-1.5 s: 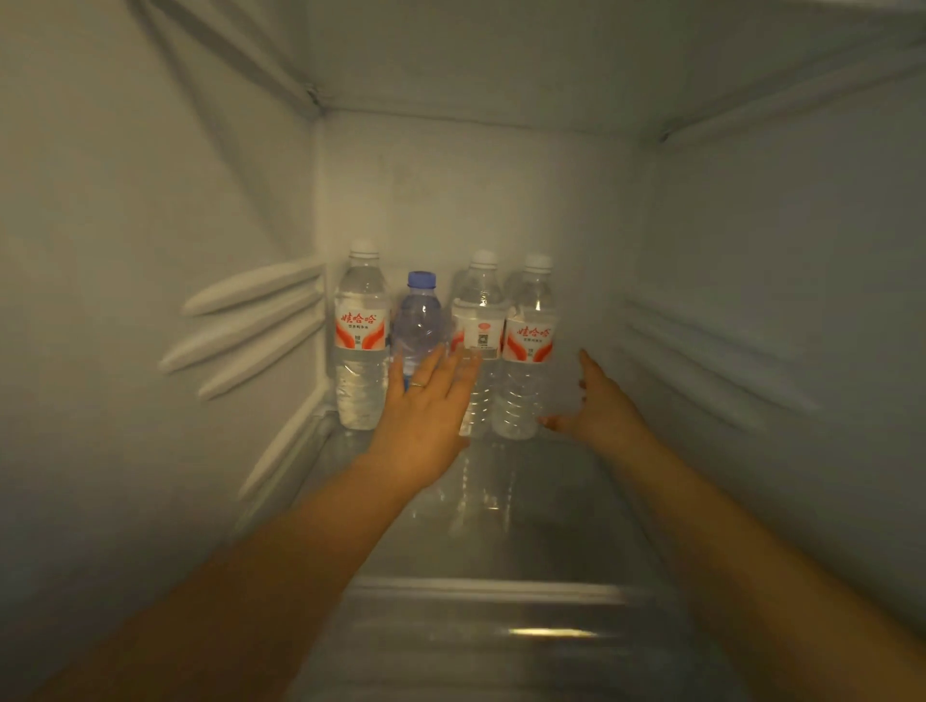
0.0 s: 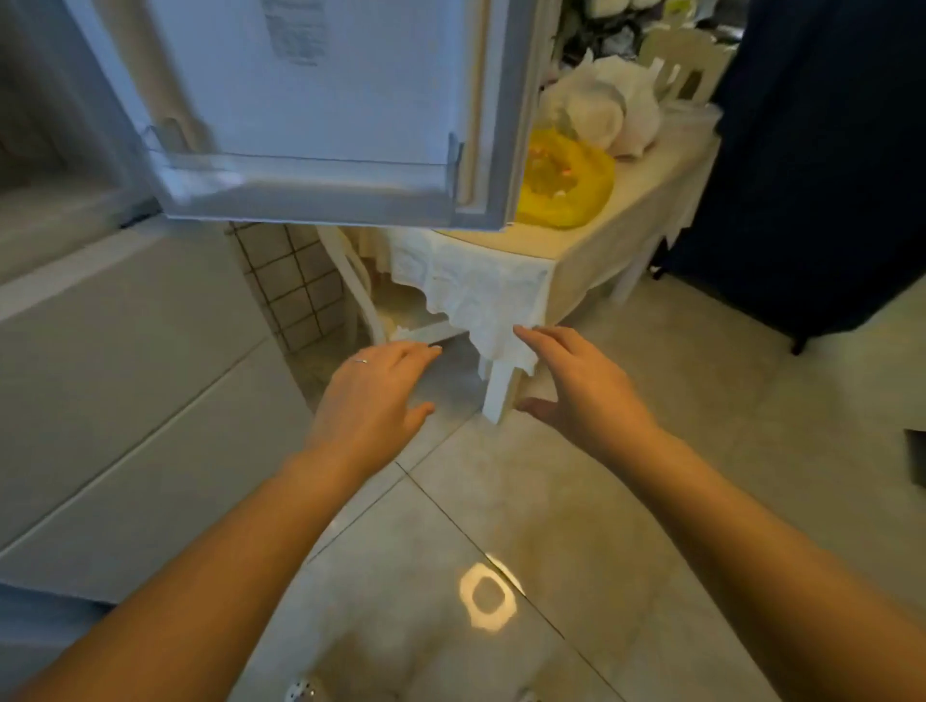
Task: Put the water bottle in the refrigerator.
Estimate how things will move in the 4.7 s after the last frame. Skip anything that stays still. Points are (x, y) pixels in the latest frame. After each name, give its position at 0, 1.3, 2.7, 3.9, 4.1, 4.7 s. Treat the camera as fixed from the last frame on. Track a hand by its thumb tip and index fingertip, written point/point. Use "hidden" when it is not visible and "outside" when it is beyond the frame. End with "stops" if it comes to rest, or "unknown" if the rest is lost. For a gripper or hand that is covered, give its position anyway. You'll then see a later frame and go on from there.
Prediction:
clear water bottle with red and white label: hidden (539, 172) (539, 172) (533, 176) (523, 179) (513, 187)
yellow plastic bag: (561, 180) (561, 180) (533, 189) (515, 235) stops
left hand: (429, 414)/(431, 350) (604, 190)/(596, 168) (609, 174)/(598, 176) (571, 198)/(553, 197) (560, 184)/(546, 180) (550, 187)/(539, 195)
right hand: (514, 403)/(515, 319) (646, 188)/(638, 153) (597, 168)/(585, 168) (540, 170)/(515, 162) (531, 176)/(505, 167) (520, 161)/(508, 162)

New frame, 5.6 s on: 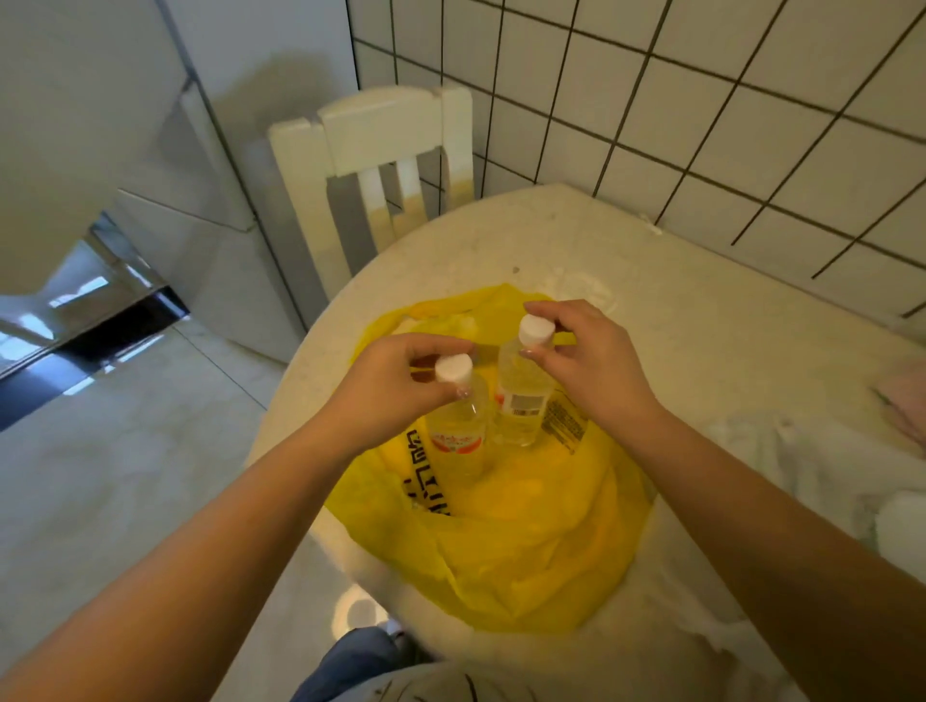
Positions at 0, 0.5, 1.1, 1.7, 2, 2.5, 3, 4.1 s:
clear water bottle with red and white label: (457, 423) (451, 408) (319, 379) outside outside outside outside outside
clear water bottle with red and white label: (524, 388) (525, 397) (458, 373) outside outside outside outside outside
left hand: (471, 387)/(481, 341) (476, 431)/(458, 355) (331, 381)/(291, 321) outside outside outside outside outside
right hand: (520, 350)/(523, 301) (513, 396)/(535, 340) (450, 377)/(470, 296) outside outside outside outside outside

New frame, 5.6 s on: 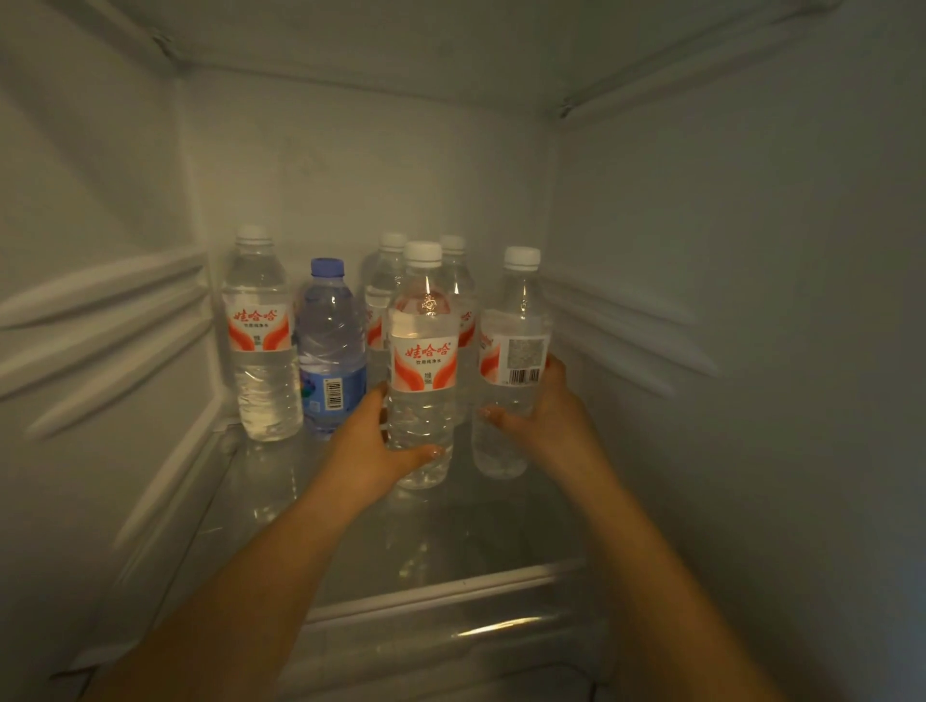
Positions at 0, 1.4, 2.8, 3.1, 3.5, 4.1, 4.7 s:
clear water bottle with red and white label: (422, 368) (343, 372) (235, 349) (235, 349) (235, 349) hidden hidden
clear water bottle with red and white label: (511, 363) (495, 337) (495, 337) (495, 337) (495, 337) hidden hidden
left hand: (445, 445)/(417, 379) (367, 448)/(324, 380) (331, 481)/(306, 400) outside/(338, 575) unknown
right hand: (476, 411)/(518, 353) (335, 418)/(355, 365) (368, 471)/(382, 391) (455, 688)/(469, 551) unknown

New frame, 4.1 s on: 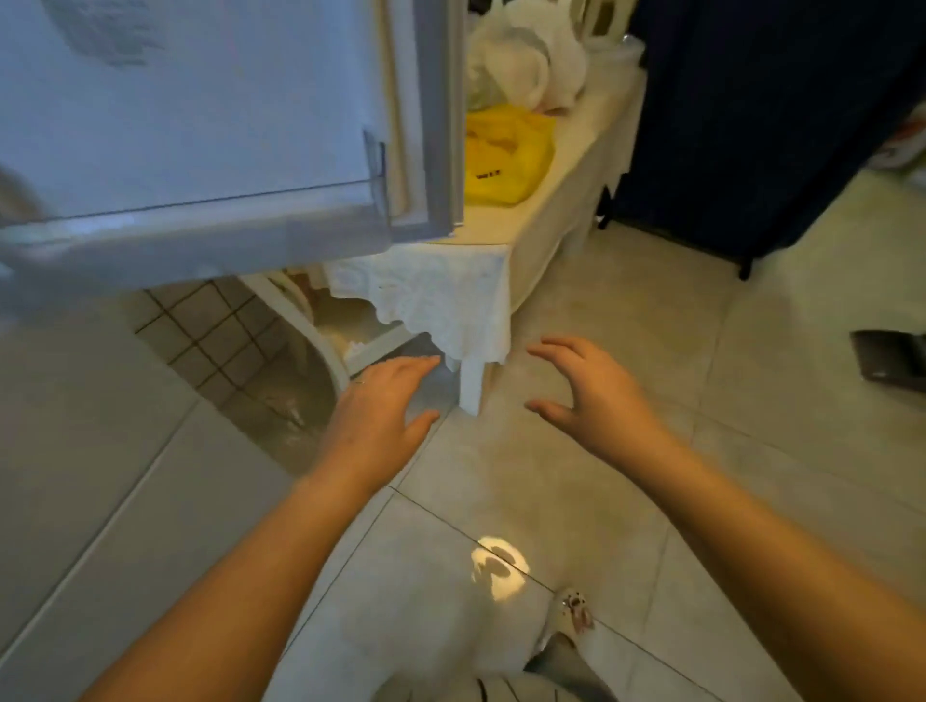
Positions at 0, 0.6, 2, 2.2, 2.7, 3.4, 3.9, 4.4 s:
blue-capped water bottle with blue and purple label: hidden hidden (410, 192) (410, 192) (410, 192) (408, 175) stops
yellow plastic bag: (503, 156) (503, 156) (503, 156) (503, 156) (470, 164) (462, 161) stops
left hand: (436, 412)/(432, 356) (605, 288)/(597, 255) (487, 162)/(456, 135) (485, 158)/(452, 134) (454, 167)/(417, 149) (430, 146)/(389, 134) (430, 152)/(399, 131) (434, 159)/(402, 143)
right hand: (525, 406)/(528, 346) (676, 280)/(672, 242) (477, 122)/(449, 118) (474, 145)/(436, 128) (431, 146)/(399, 131) (399, 135)/(398, 141) (396, 130)/(373, 124) (390, 133)/(385, 138)

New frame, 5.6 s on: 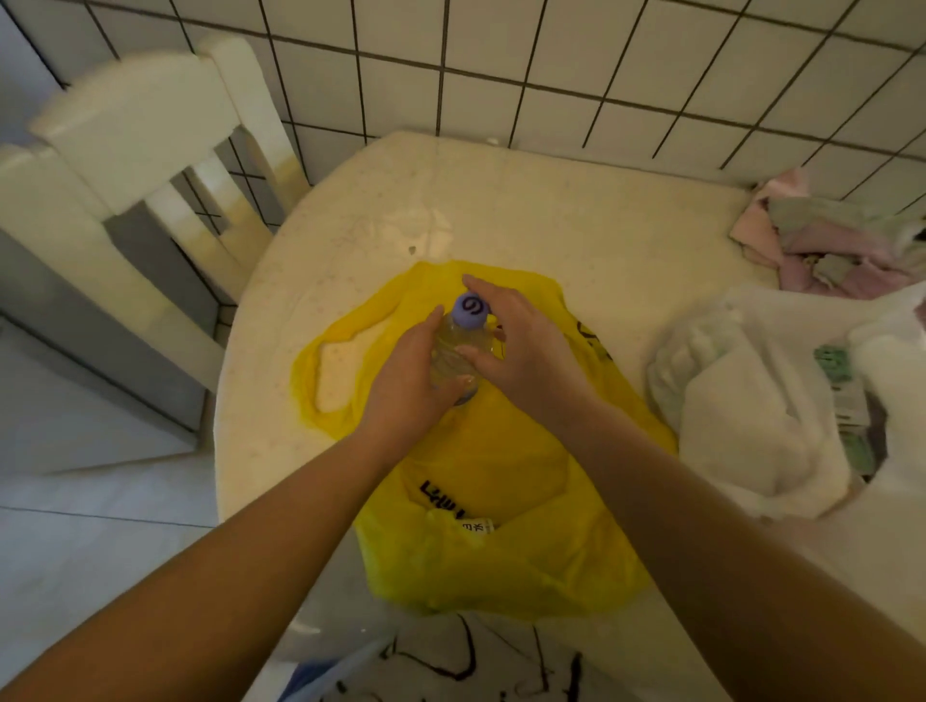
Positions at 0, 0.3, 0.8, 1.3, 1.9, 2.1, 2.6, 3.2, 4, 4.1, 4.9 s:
blue-capped water bottle with blue and purple label: (460, 352) (458, 353) (458, 353) (458, 353) (458, 353) (458, 353) (458, 353) (457, 356) (360, 432) (297, 515) hidden
clear water bottle with white label and black characters: (476, 527) (476, 527) (476, 527) (464, 593) (453, 567) (474, 508) (550, 409) (541, 396) (502, 403) (461, 441) outside
yellow plastic bag: (492, 446) (492, 446) (489, 445) (488, 466) (500, 468) stops
left hand: (470, 370)/(437, 303) (465, 403)/(410, 335) (457, 577)/(461, 548) (418, 658)/(431, 623) (421, 602)/(408, 525) (450, 541)/(430, 457) (544, 430)/(535, 359) (476, 395)/(423, 325) (405, 449)/(324, 386) (348, 531)/(248, 480) unknown
right hand: (458, 347)/(467, 272) (486, 448)/(515, 362) (494, 575)/(480, 566) (480, 608)/(478, 572) (444, 616)/(446, 531) (461, 557)/(483, 472) (524, 433)/(578, 373) (519, 408)/(563, 343) (482, 460)/(517, 357) (442, 519)/(472, 412) unknown

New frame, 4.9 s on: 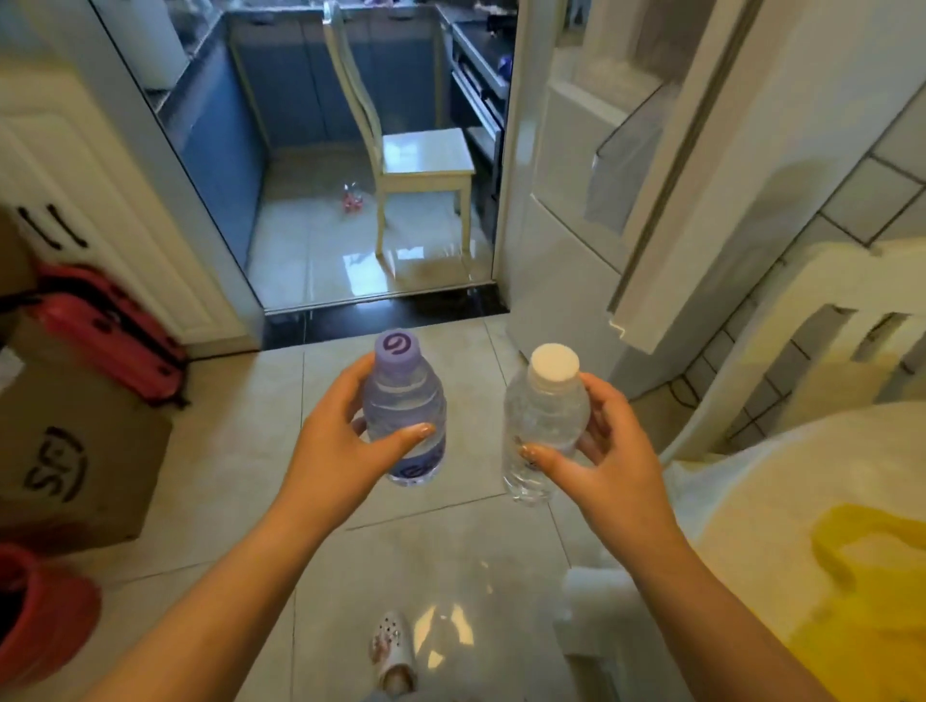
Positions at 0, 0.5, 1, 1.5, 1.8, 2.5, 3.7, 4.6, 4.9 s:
blue-capped water bottle with blue and purple label: (405, 412) (359, 225) (423, 69) (520, 9) outside outside outside outside outside
clear water bottle with white label and black characters: (544, 424) (440, 224) (488, 74) outside outside outside outside outside outside
left hand: (428, 429)/(397, 358) (374, 236)/(366, 189) (433, 76)/(427, 48) (531, 23)/outside outside outside outside outside outside
right hand: (519, 454)/(559, 380) (436, 247)/(468, 201) (479, 92)/(510, 62) (560, 7)/outside outside outside outside outside outside

